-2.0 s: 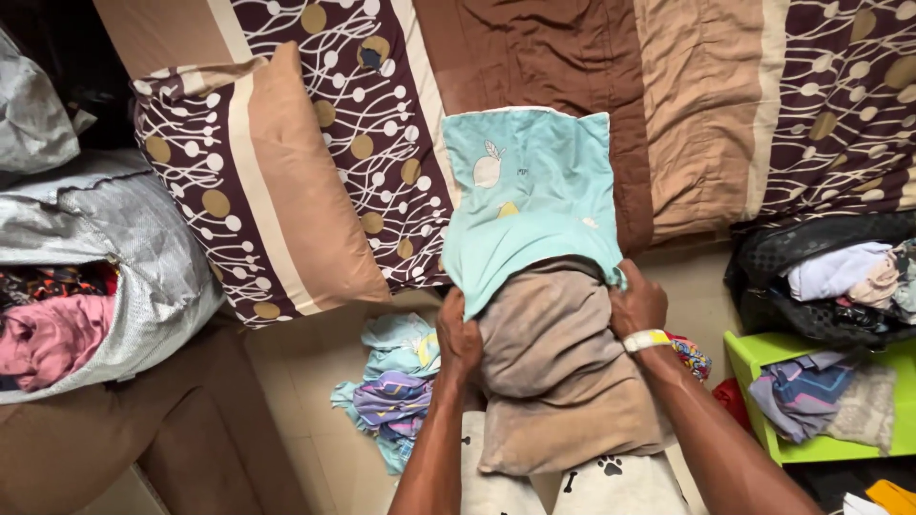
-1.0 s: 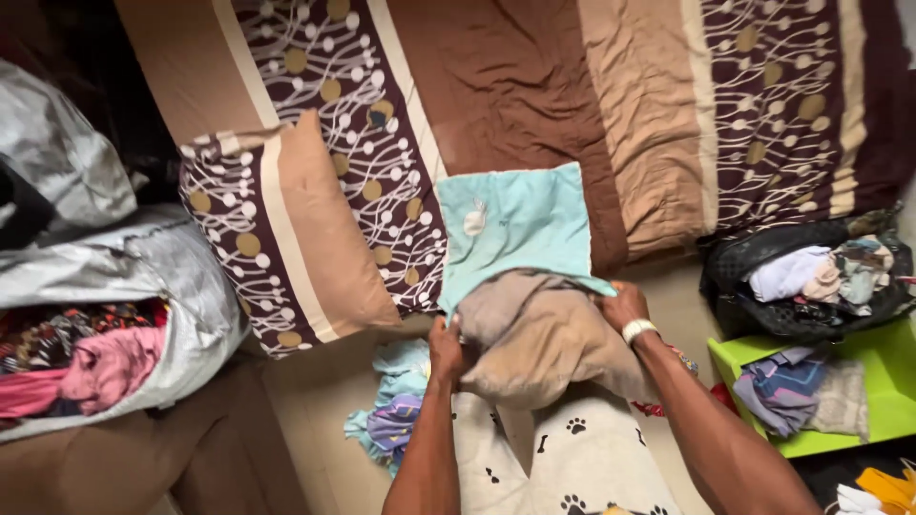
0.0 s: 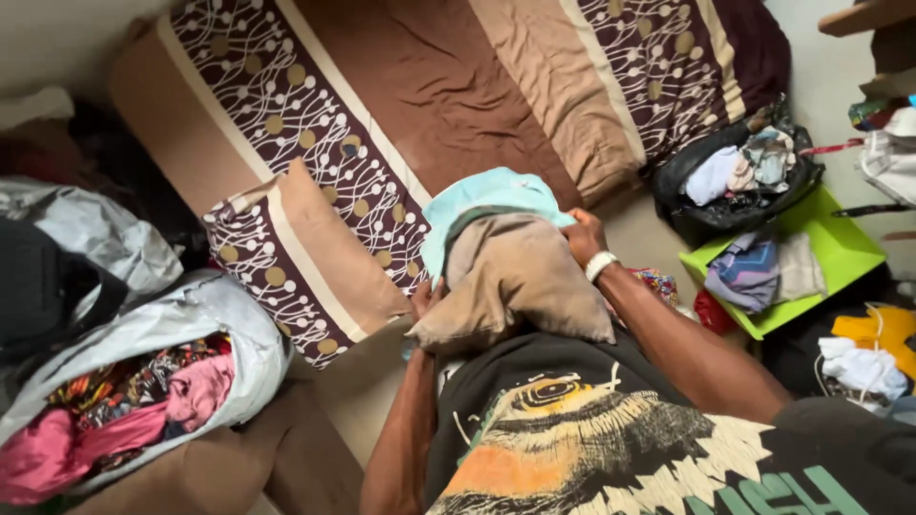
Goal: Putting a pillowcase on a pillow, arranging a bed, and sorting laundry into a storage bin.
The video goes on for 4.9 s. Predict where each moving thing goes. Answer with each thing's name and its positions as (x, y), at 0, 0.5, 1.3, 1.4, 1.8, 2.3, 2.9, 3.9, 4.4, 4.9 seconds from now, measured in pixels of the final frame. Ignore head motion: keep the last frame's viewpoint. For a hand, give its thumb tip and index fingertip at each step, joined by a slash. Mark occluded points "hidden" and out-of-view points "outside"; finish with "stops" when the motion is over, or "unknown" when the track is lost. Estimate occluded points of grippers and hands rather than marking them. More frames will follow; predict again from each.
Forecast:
light blue lemon-print pillowcase: (491, 197) (438, 240) (560, 238) (555, 236) (587, 211) (584, 174) (450, 186) (444, 178) (534, 142) (518, 182)
beige pillow: (512, 283) (509, 266) (456, 178) (445, 167) (456, 165) (478, 215) (491, 234) (490, 210) (462, 206) (450, 225)
left hand: (438, 280)/(440, 285) (413, 271)/(423, 266) (365, 217)/(354, 198) (356, 217)/(351, 200) (364, 241)/(353, 210) (382, 259)/(398, 233) (386, 269)/(397, 238) (405, 255)/(410, 232) (400, 236)/(389, 213) (422, 243)/(418, 223)
right hand: (556, 228)/(558, 225) (568, 243)/(567, 236) (581, 175)/(567, 172) (570, 182)/(561, 182) (600, 145)/(583, 135) (584, 136)/(576, 131) (576, 183)/(576, 179) (589, 133)/(577, 133) (575, 139)/(567, 140) (536, 224)/(521, 166)

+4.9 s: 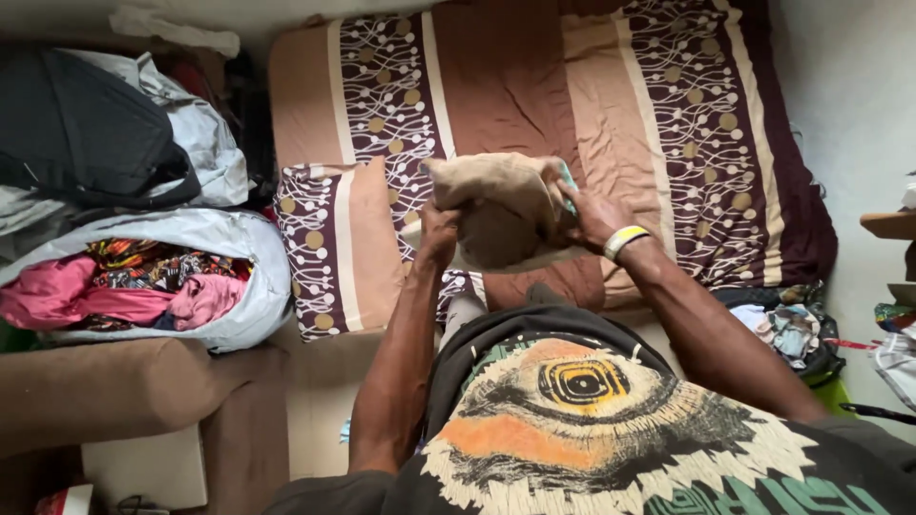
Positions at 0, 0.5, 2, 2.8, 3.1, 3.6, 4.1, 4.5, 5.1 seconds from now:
light blue lemon-print pillowcase: (563, 186) (569, 265) (531, 200) (506, 268) (486, 270) (498, 267) (370, 40) (330, 86) (322, 122)
beige pillow: (497, 203) (512, 217) (526, 231) (515, 280) hidden hidden hidden hidden hidden
purple and tan patterned pillow: (341, 248) (341, 248) (341, 248) (341, 248) (341, 248) (341, 248) (341, 248) (341, 248) (345, 229)
left hand: (471, 204)/(474, 189) (444, 215)/(445, 199) (445, 201)/(448, 193) (416, 255)/(424, 247) (406, 276)/(417, 281) (392, 274)/(385, 272) (215, 25)/(225, 25) (270, 155)/(268, 155) (319, 221)/(293, 229)
right hand: (565, 231)/(568, 181) (598, 211)/(591, 194) (629, 242)/(611, 221) (591, 288)/(583, 264) (579, 292)/(575, 294) (551, 245)/(544, 238) outside (374, 143)/(382, 141) (377, 212)/(403, 211)

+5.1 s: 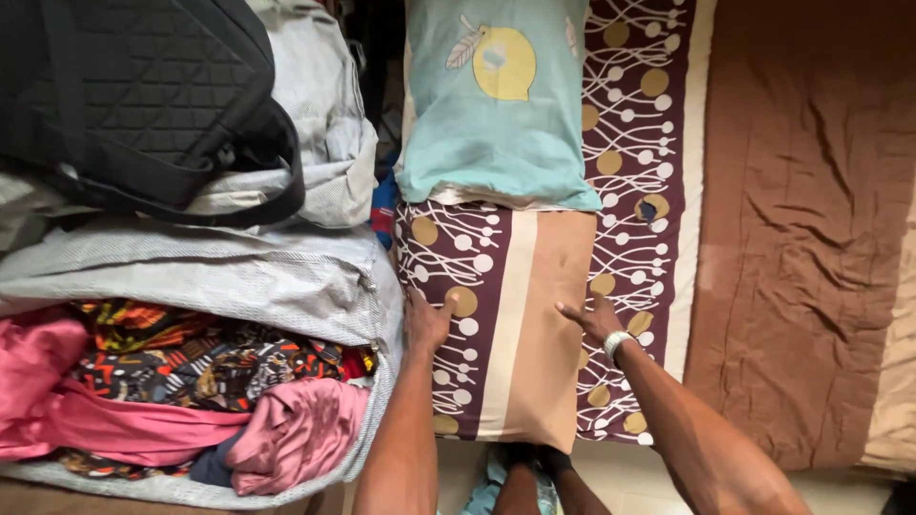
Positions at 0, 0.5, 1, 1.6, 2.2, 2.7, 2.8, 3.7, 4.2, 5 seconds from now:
purple and tan patterned pillow: (498, 323) (495, 322) (495, 277) (494, 243) (488, 254) (485, 266) (483, 262) (474, 262) (466, 281) (466, 281)
left hand: (457, 298)/(406, 290) (445, 302)/(409, 295) (420, 273)/(420, 273) (490, 338)/(449, 278) (468, 342)/(405, 317) (495, 279)/(466, 212) (501, 269)/(473, 199) (520, 275)/(510, 225) (614, 435)/(607, 409) (723, 411)/(705, 405)
right hand: (558, 308)/(586, 299) (550, 308)/(573, 293) (567, 269)/(577, 262) (516, 327)/(537, 273) (533, 345)/(580, 291) (557, 246)/(575, 211) (542, 225)/(559, 176) (549, 311)/(574, 272) (675, 441)/(671, 437) (712, 474)/(708, 469)

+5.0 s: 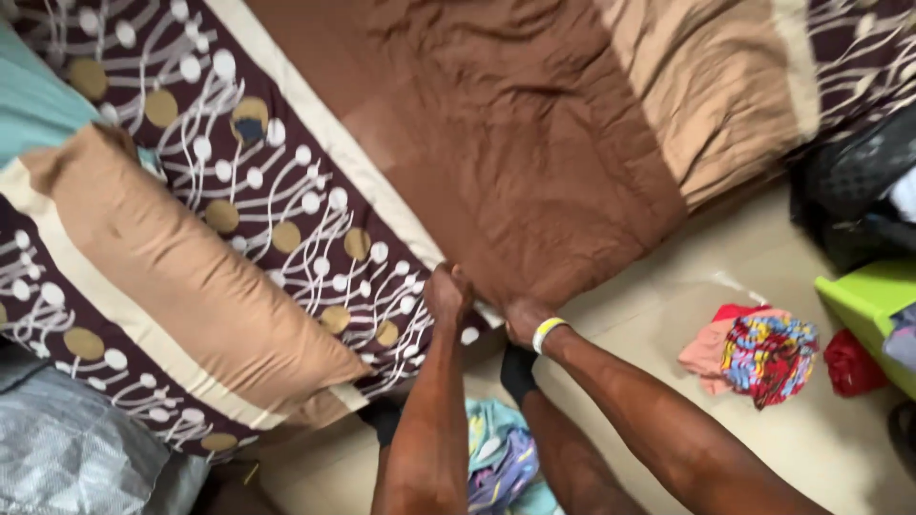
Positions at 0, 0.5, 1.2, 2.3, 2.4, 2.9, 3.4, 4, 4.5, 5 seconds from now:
brown striped bed cover: (487, 122) (487, 122) (476, 90) (509, 115) stops
bundle of teal and purple linens: (498, 461) (498, 461) (498, 461) (498, 461) (498, 461) (498, 461) (498, 461) (498, 461) (460, 397) (498, 415)
left hand: (460, 264)/(453, 264) (484, 275)/(476, 276) (478, 298)/(473, 298) outside outside outside outside (495, 472)/(486, 474) (475, 496)/(488, 503) (518, 469)/(519, 459)
right hand: (510, 321)/(509, 314) (598, 219)/(610, 161) (613, 267)/(606, 249) (665, 509)/(659, 486) outside outside outside (485, 470)/(456, 414) (444, 411)/(418, 360) (538, 459)/(546, 453)

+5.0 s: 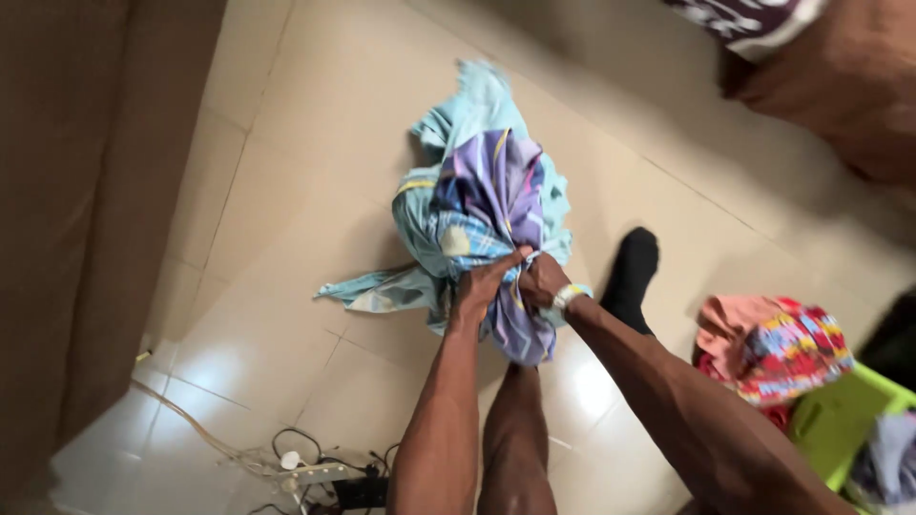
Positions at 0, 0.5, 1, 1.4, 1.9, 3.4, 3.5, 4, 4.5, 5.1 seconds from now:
bundle of teal and purple linens: (484, 215) (637, 383) (676, 397) (627, 320) (719, 386) stops
red multicolor patterned cloth: (794, 351) (794, 351) (794, 351) (824, 496) outside outside outside outside outside outside
lavender and blue cloth with pink stripes: (890, 461) (890, 461) (890, 461) (890, 461) (890, 461) outside outside outside outside outside
left hand: (516, 252)/(517, 250) (570, 349)/(565, 346) (594, 381)/(584, 368) (572, 315)/(525, 302) (755, 478)/(747, 440) outside/(758, 506) outside/(761, 506) outside outside outside
right hand: (520, 272)/(524, 278) (627, 384)/(609, 383) (697, 445)/(705, 448) (706, 438)/(700, 446) (747, 497)/(746, 484) outside outside (806, 514)/outside outside/(818, 506) outside

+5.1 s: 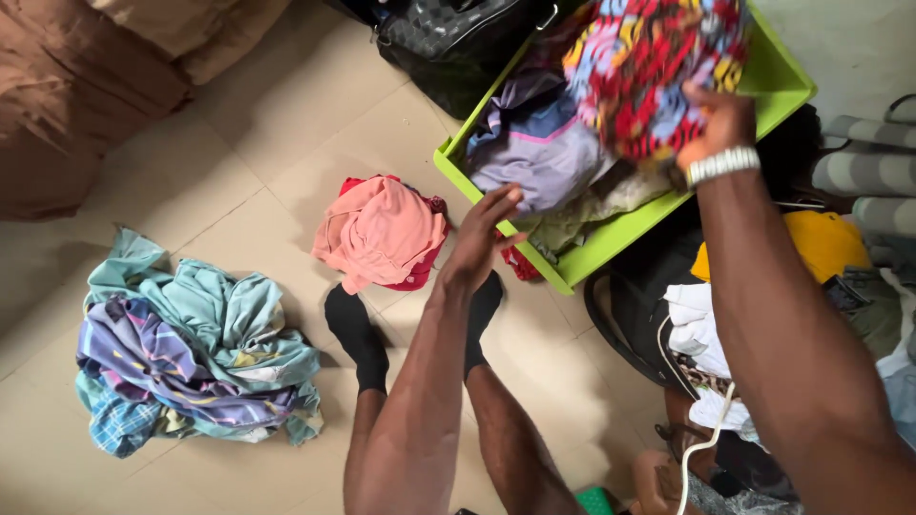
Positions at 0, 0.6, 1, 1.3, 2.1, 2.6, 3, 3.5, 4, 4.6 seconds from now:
red multicolor patterned cloth: (658, 69) (630, 40) (570, 93) stops
salmon pink garment: (378, 232) (378, 232) (378, 232) (356, 231) (522, 330) (577, 226) (597, 205) (562, 221) stops
red polka-dot garment: (418, 269) (418, 269) (418, 269) (418, 269) (418, 269) (418, 269) (418, 269) (374, 260) (423, 318) (608, 179)
left hand: (510, 197)/(520, 188) (442, 245)/(449, 242) (364, 249)/(356, 243) (343, 261)/(304, 249) (474, 352)/(472, 323) (468, 285)/(470, 286) (388, 266)/(353, 233) (367, 254)/(351, 233) (407, 284)/(415, 267) (568, 228)/(555, 170)
right hand: (686, 85)/(685, 58) (572, 77)/(600, 31) (428, 196)/(423, 183) (362, 250)/(384, 216) (533, 320)/(510, 293) (587, 187)/(592, 178) (560, 219)/(571, 211) (434, 251)/(438, 235) (438, 303)/(431, 265) (604, 184)/(651, 128)

